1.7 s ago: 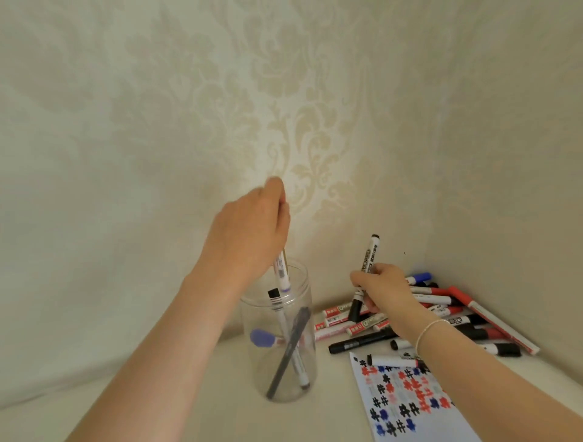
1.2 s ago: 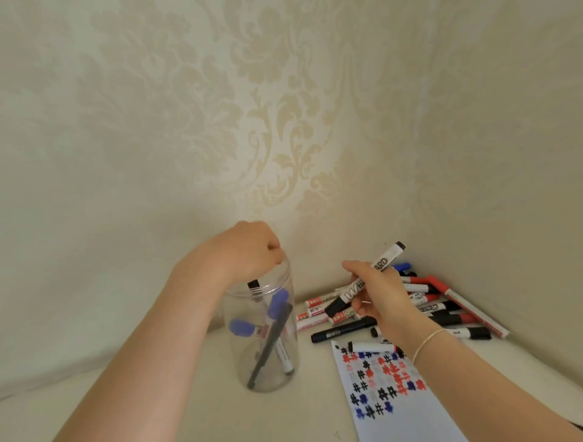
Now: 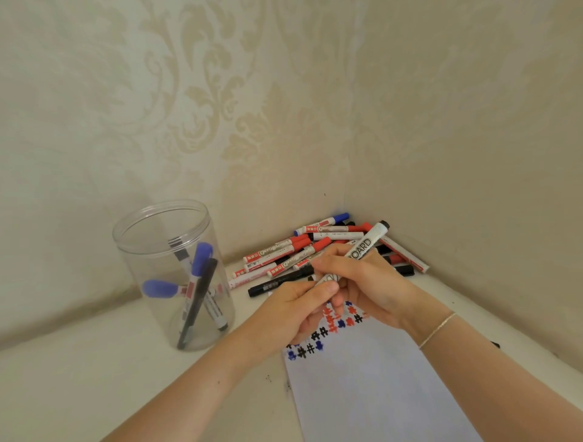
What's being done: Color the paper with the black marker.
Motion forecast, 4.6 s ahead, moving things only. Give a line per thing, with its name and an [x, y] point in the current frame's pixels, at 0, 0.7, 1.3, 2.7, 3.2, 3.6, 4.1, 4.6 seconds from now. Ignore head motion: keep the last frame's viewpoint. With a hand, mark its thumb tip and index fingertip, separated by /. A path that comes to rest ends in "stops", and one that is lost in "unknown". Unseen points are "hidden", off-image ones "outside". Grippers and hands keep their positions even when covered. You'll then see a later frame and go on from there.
white whiteboard marker with black cap: [352, 257] [366, 288] [358, 297] [358, 293] [370, 286] [358, 291] [341, 286] [323, 297]
left hand: [338, 279]/[340, 320] [310, 297]/[303, 315] [325, 319]/[299, 318] [324, 319]/[301, 318] [313, 300]/[311, 275] [321, 317]/[314, 291] [313, 295]/[324, 285] [294, 281]/[293, 306]
right hand: [310, 264]/[315, 275] [326, 289]/[338, 300] [331, 305]/[338, 314] [335, 305]/[342, 310] [349, 271]/[354, 284] [340, 279]/[346, 289] [351, 263]/[322, 282] [332, 283]/[348, 298]

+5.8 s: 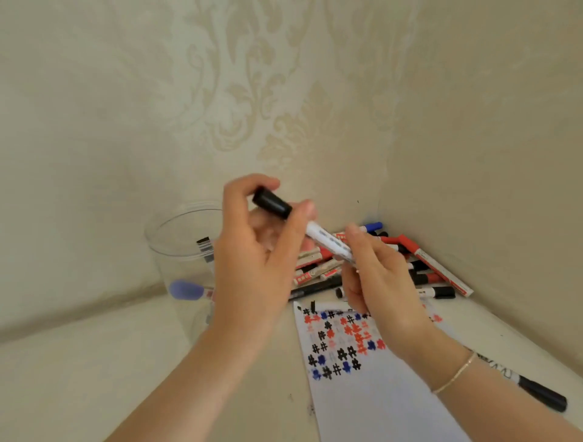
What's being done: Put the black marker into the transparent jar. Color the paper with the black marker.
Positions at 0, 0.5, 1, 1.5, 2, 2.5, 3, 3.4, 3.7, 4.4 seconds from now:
white whiteboard marker with black cap: [312, 229] [206, 223] [211, 278] [214, 271] stops
white whiteboard marker with black cap: [512, 375] [512, 375] [512, 375] [367, 230] [382, 266] [383, 269] [398, 263] [411, 293] [404, 296] [401, 288]
left hand: [311, 200]/[284, 185] [223, 179]/[212, 182] [228, 251]/[227, 266] [352, 226]/[353, 208] [374, 297]/[378, 294] [359, 287]/[368, 314] [337, 273]/[343, 293] [338, 315]/[337, 323] [351, 326]/[335, 327] [355, 336]/[335, 326]

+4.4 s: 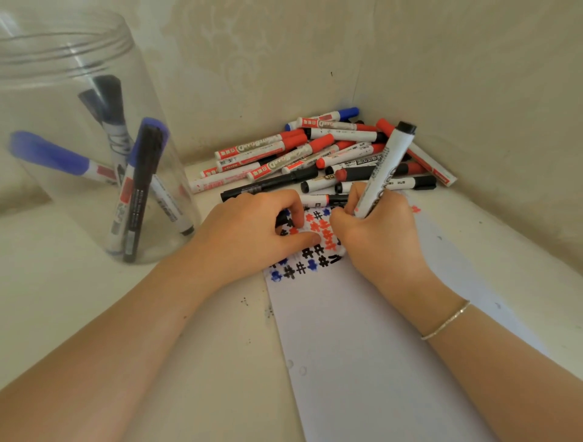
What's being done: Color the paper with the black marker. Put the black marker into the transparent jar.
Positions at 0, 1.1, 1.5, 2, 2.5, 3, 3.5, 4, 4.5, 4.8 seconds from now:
white whiteboard marker with black cap: [379, 182] [423, 190] [399, 195] [378, 203] [369, 196] [333, 201] [315, 208] [312, 196] hidden outside
left hand: [327, 233]/[303, 223] [294, 193]/[316, 173] [321, 228]/[317, 199] [314, 230]/[318, 209] [331, 209]/[339, 194] [309, 192]/[309, 206] [296, 175]/[303, 199] [290, 163]/[299, 183] unknown
right hand: [335, 212]/[353, 222] [353, 168]/[366, 186] [370, 173]/[376, 189] [357, 177]/[369, 195] [353, 172]/[356, 190] [361, 166]/[359, 197] [333, 172]/[335, 204] [343, 163]/[355, 195] [206, 17]/[205, 78] [246, 184]/[234, 176]

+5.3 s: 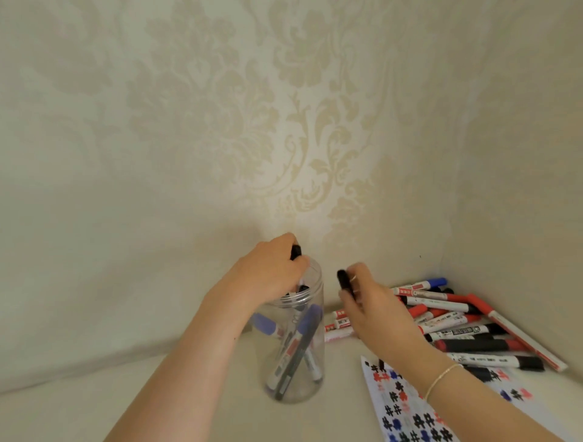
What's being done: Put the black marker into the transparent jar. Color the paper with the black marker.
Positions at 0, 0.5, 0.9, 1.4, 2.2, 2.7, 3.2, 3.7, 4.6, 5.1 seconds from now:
white whiteboard marker with black cap: [299, 278] [291, 302] stops
all-black marker: [349, 287] [419, 284] [466, 326] [518, 330] [488, 378] [485, 380] [485, 377] [488, 375] [472, 381] [454, 375]
left hand: [305, 252]/[299, 258] [422, 310]/[403, 287] [453, 349]/[470, 355] [450, 360]/[419, 357] [419, 362]/[402, 387] [420, 366]/[400, 390] [420, 365]/[401, 390] [423, 370]/[403, 391] [431, 390]/[435, 380] [438, 381]/[441, 381]
right hand: [338, 286]/[343, 281] [423, 258]/[426, 259] [415, 324]/[430, 331] [474, 308]/[468, 322] [442, 386]/[455, 397] [438, 388]/[455, 401] [442, 387]/[462, 401] [445, 383]/[461, 398] [455, 360]/[463, 372] [465, 350]/[475, 361]

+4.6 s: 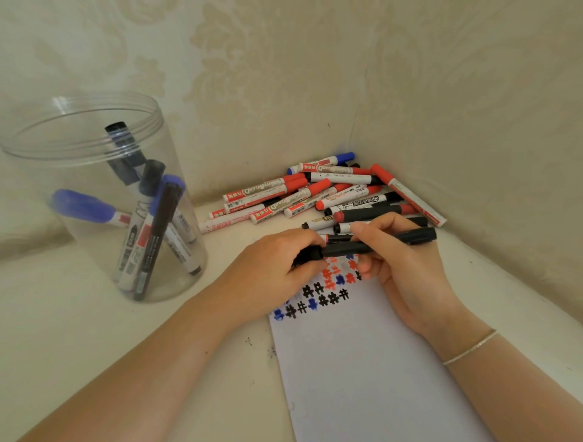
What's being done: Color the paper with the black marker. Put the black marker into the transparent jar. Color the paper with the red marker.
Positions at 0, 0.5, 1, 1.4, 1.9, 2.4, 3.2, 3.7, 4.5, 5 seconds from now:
all-black marker: [367, 245] [351, 242] [331, 250] [285, 164] outside [146, 158] [165, 205] [176, 233] stops
red-ended white marker with black cap: [237, 218] [237, 218] [237, 218] [237, 218] [237, 218] [229, 222] [289, 95] [329, 174] [412, 225] [392, 233]
left hand: [327, 260]/[332, 250] [333, 250]/[337, 250] [310, 221]/[310, 265] [270, 117]/[253, 121] outside [125, 113]/[126, 113] [265, 107]/[257, 77] [310, 211]/[321, 192] [311, 239]/[315, 240] [339, 261]/[299, 258]
right hand: [354, 225]/[360, 237] [364, 214]/[373, 224] [332, 228]/[340, 244] [311, 129]/[330, 148] [191, 96]/[200, 120] [232, 214]/[214, 203] [315, 88]/[322, 78] [274, 178]/[299, 184] [348, 235]/[368, 239] [351, 247]/[369, 254]

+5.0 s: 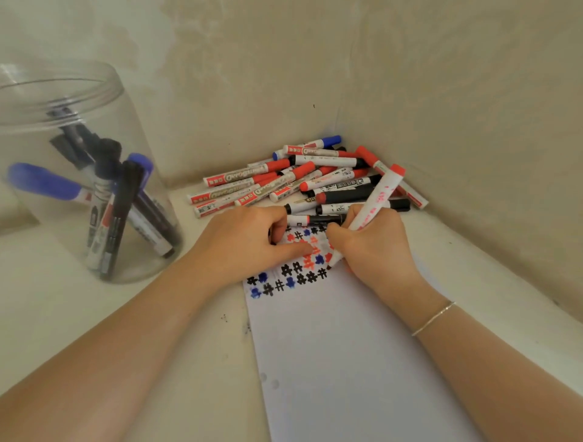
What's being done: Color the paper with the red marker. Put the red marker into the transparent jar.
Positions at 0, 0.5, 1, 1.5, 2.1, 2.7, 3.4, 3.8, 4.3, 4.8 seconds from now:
red-ended white marker with black cap: [369, 212] [364, 215] [365, 214] [360, 214] [389, 212] [359, 221] [331, 223] [293, 137] outside [58, 70]
slim white marker with black clip cap: [309, 221] [309, 221] [309, 221] [309, 221] [309, 221] [309, 221] [309, 221] [309, 221] [309, 221] [217, 127]
left hand: [317, 241]/[278, 239] [316, 244]/[276, 240] [316, 244]/[276, 242] [316, 244]/[275, 242] [310, 236]/[314, 205] [324, 251]/[324, 233] [315, 215]/[301, 238] [289, 118]/[260, 102] outside [82, 40]/[72, 53]
right hand: [331, 228]/[348, 235] [327, 228]/[340, 235] [328, 227]/[343, 235] [331, 227]/[351, 238] [367, 188]/[369, 205] [337, 208]/[348, 220] [346, 191]/[352, 223] [330, 125]/[325, 154] [280, 216]/[270, 195] [211, 135]/[218, 131]

